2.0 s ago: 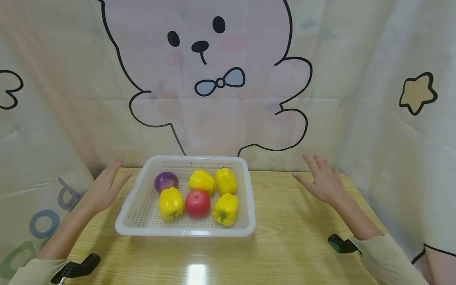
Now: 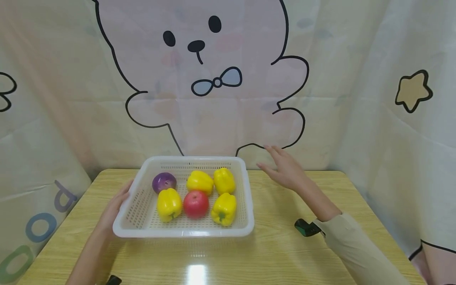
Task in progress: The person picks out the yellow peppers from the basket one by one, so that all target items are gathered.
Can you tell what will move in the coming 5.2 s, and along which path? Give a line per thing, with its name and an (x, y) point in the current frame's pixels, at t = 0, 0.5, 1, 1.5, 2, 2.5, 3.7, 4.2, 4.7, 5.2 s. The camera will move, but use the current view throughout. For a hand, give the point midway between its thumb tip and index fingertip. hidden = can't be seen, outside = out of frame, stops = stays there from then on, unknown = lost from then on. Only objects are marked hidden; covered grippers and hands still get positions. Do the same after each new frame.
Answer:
right hand: (266, 155) (253, 153) (237, 153) (225, 153) (214, 155) (207, 158) (195, 168) (193, 173) (191, 178) (191, 180)

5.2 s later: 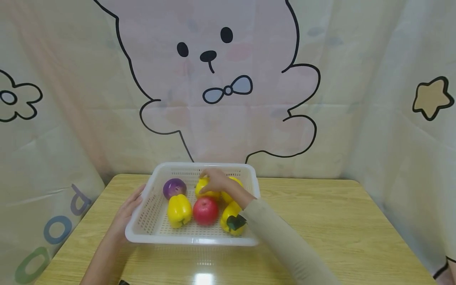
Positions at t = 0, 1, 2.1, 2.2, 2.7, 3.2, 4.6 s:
yellow bell pepper: (207, 188) (205, 188) (202, 184) (203, 184) (205, 182) (207, 181) (221, 181)
right hand: (201, 186) (198, 187) (197, 177) (198, 176) (202, 175) (205, 173) (221, 173)

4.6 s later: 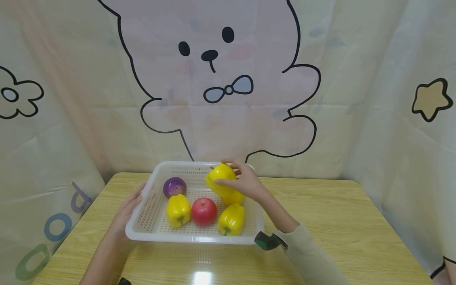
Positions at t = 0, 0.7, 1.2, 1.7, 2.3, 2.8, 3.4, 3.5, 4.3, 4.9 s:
yellow bell pepper: (222, 180) (230, 182) (238, 184) (245, 185) (256, 184) (263, 181) (269, 180) (270, 180) (275, 183) (277, 188)
right hand: (222, 172) (231, 174) (241, 175) (251, 177) (262, 174) (270, 172) (277, 170) (277, 170) (282, 174) (283, 178)

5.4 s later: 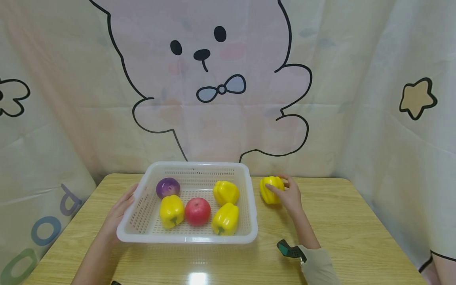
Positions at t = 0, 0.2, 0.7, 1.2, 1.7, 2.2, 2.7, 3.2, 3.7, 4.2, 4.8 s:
right hand: (278, 181) (277, 182) (277, 182) (275, 183) (275, 184) (278, 182) (279, 180) (280, 179) (277, 176) (271, 175) (257, 176)

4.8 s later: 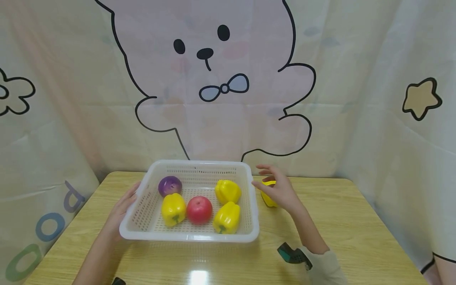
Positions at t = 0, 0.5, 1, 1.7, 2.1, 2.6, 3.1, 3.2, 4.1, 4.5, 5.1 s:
right hand: (259, 175) (247, 179) (236, 186) (227, 195) (224, 200) (222, 203) (223, 210) (223, 210) (221, 219) (219, 221) (219, 222)

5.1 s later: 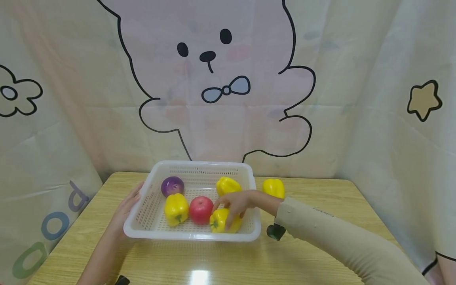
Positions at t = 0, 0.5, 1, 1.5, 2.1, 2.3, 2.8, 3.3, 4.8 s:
yellow bell pepper: (225, 220) (226, 219) (225, 216) (226, 213) (221, 206) (221, 204) (222, 201) (226, 196) (241, 191)
right hand: (221, 222) (221, 217) (220, 212) (220, 208) (217, 200) (217, 198) (220, 194) (226, 187) (245, 182)

